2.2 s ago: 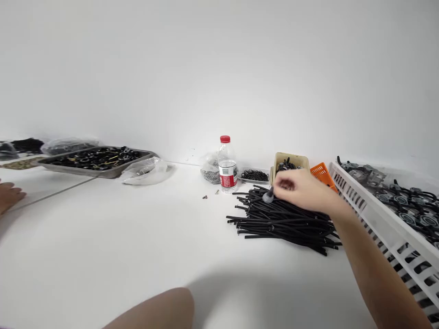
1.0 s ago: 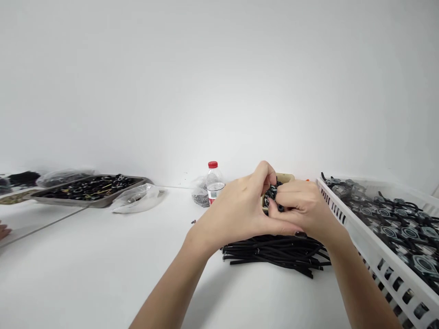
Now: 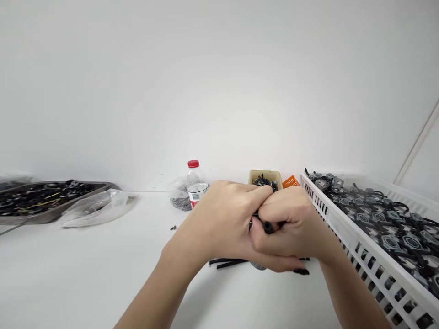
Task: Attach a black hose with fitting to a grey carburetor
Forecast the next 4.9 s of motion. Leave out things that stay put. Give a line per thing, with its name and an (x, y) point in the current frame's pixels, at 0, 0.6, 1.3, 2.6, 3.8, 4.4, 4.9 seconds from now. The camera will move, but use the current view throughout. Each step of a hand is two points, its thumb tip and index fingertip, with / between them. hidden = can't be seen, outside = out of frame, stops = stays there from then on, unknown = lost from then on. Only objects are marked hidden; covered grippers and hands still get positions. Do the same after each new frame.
black elbow fitting with grey metal cap: (268, 228) (265, 227) (266, 224) (269, 225) (268, 224) (256, 267) (265, 225)
left hand: (301, 254)/(254, 221) (305, 259)/(256, 223) (302, 249)/(250, 224) (298, 246)/(249, 228) (306, 252)/(244, 225) (292, 243)/(245, 227) (301, 253)/(248, 227)
right hand: (264, 216)/(290, 234) (263, 219)/(288, 233) (263, 218)/(287, 232) (253, 216)/(290, 232) (253, 221)/(291, 228) (252, 222)/(287, 236) (257, 227)/(289, 228)

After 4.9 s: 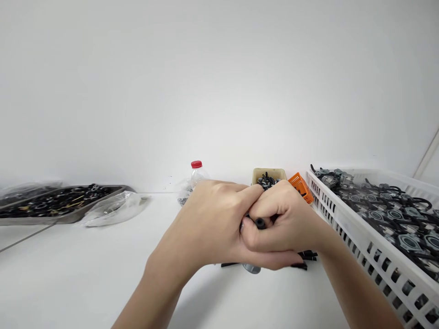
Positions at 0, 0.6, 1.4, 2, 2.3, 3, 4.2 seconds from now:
black elbow fitting with grey metal cap: (260, 224) (259, 223) (259, 222) (259, 222) (259, 222) (261, 222) (311, 240)
left hand: (298, 254)/(243, 226) (285, 243)/(243, 225) (288, 243)/(244, 225) (289, 243)/(245, 225) (291, 244)/(245, 225) (287, 240)/(249, 225) unknown
right hand: (252, 226)/(286, 228) (251, 229)/(282, 230) (247, 227)/(282, 229) (250, 227)/(283, 228) (249, 227)/(282, 228) (254, 225)/(287, 227) (295, 203)/(335, 216)

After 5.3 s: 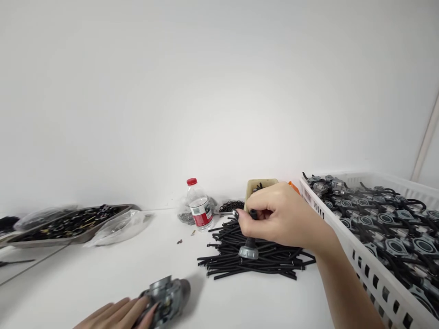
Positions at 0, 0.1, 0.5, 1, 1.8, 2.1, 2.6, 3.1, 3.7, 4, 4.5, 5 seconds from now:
black elbow fitting with grey metal cap: (250, 243) (247, 244) (238, 250) (237, 258) (238, 253) (236, 253) (239, 255) (237, 256) (234, 257) (237, 254) (238, 254) (240, 256)
grey carburetor: (179, 305) (183, 306) (235, 282) (235, 278) (234, 274) (234, 275) (237, 277) stops
right hand: (244, 212)/(274, 220) (241, 214)/(269, 222) (234, 235)/(248, 239) (240, 244)/(244, 255) (235, 254)/(237, 246) (232, 258)/(231, 258) (229, 263)/(237, 259) (241, 268)/(243, 258) (240, 270)/(242, 261) (232, 275)/(235, 265) (234, 274)/(238, 265) (235, 274)/(242, 263)

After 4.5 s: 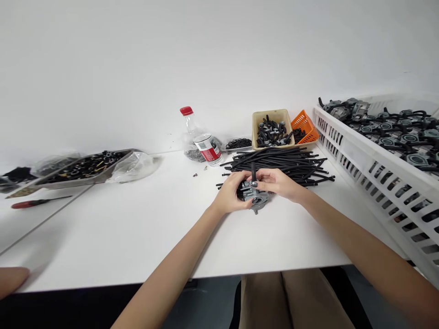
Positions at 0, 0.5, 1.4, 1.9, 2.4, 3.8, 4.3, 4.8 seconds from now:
black elbow fitting with grey metal cap: (254, 174) (256, 175) (258, 176) (254, 177) (254, 179) (240, 153) (210, 144) (222, 147)
grey carburetor: (254, 195) (253, 194) (254, 193) (254, 193) (253, 193) (242, 182) (221, 170) (228, 173)
left hand: (255, 197)/(253, 180) (256, 197)/(254, 179) (255, 196)/(254, 179) (256, 197)/(255, 179) (256, 197)/(255, 178) (225, 166)/(248, 168) (200, 159)/(224, 155) (210, 161)/(230, 158)
right hand: (253, 187)/(255, 183) (255, 187)/(258, 181) (253, 181)/(250, 182) (255, 182)/(253, 178) (258, 181)/(254, 180) (266, 167)/(264, 168) (270, 181)/(266, 182) (265, 177)/(261, 178)

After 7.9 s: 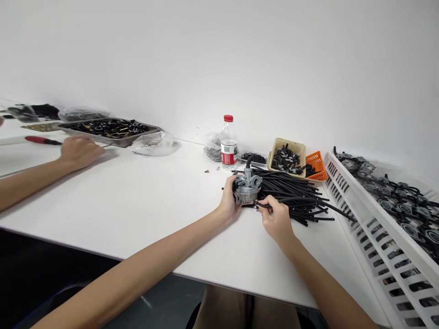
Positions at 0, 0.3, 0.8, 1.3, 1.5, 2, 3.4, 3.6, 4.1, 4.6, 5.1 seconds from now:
black elbow fitting with grey metal cap: (248, 164) (251, 166) (251, 163) (262, 174) (263, 174) (262, 177) (254, 167) (254, 167) (257, 169) (256, 170) (256, 167)
grey carburetor: (246, 188) (247, 189) (247, 187) (253, 198) (253, 198) (252, 201) (249, 190) stops
black rubber hose: (305, 201) (298, 200) (283, 192) (276, 184) (270, 186) (253, 174) (252, 194) (252, 195) (253, 192) stops
left hand: (237, 174)/(249, 177) (239, 173)/(247, 176) (236, 172)/(253, 178) (244, 179)/(256, 185) (245, 179)/(258, 185) (245, 180)/(255, 191) (248, 183)/(247, 176) stops
right hand: (262, 205)/(260, 210) (262, 204)/(260, 208) (270, 195)/(272, 192) (265, 198)/(282, 186) (265, 199)/(279, 187) (264, 205)/(272, 187) (260, 204)/(258, 206) (259, 206)/(257, 207) (257, 205)/(260, 204) (261, 203)/(262, 201) (266, 200)/(267, 198)

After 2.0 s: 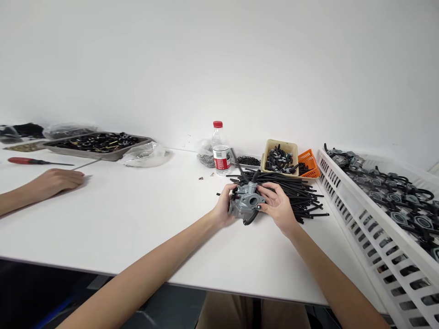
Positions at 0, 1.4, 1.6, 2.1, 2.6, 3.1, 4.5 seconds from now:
black elbow fitting with grey metal cap: (254, 178) (245, 169) (246, 170) (248, 171) (248, 173) (248, 169) (251, 174)
grey carburetor: (246, 203) (242, 192) (242, 192) (243, 194) (244, 193) (244, 192) (248, 196)
black rubber hose: (244, 176) (245, 197) (246, 197) (246, 194) (246, 195) (247, 194) (248, 200)
left hand: (238, 183)/(249, 193) (240, 186)/(239, 179) (240, 186)/(238, 179) (241, 187)/(241, 180) (242, 189)/(241, 181) (242, 186)/(240, 180) (242, 185)/(244, 182)
right hand: (256, 205)/(264, 187) (253, 206)/(252, 207) (253, 207)/(251, 208) (250, 206)/(254, 206) (255, 205)/(256, 203) (259, 201)/(260, 199) (246, 210)/(256, 180)

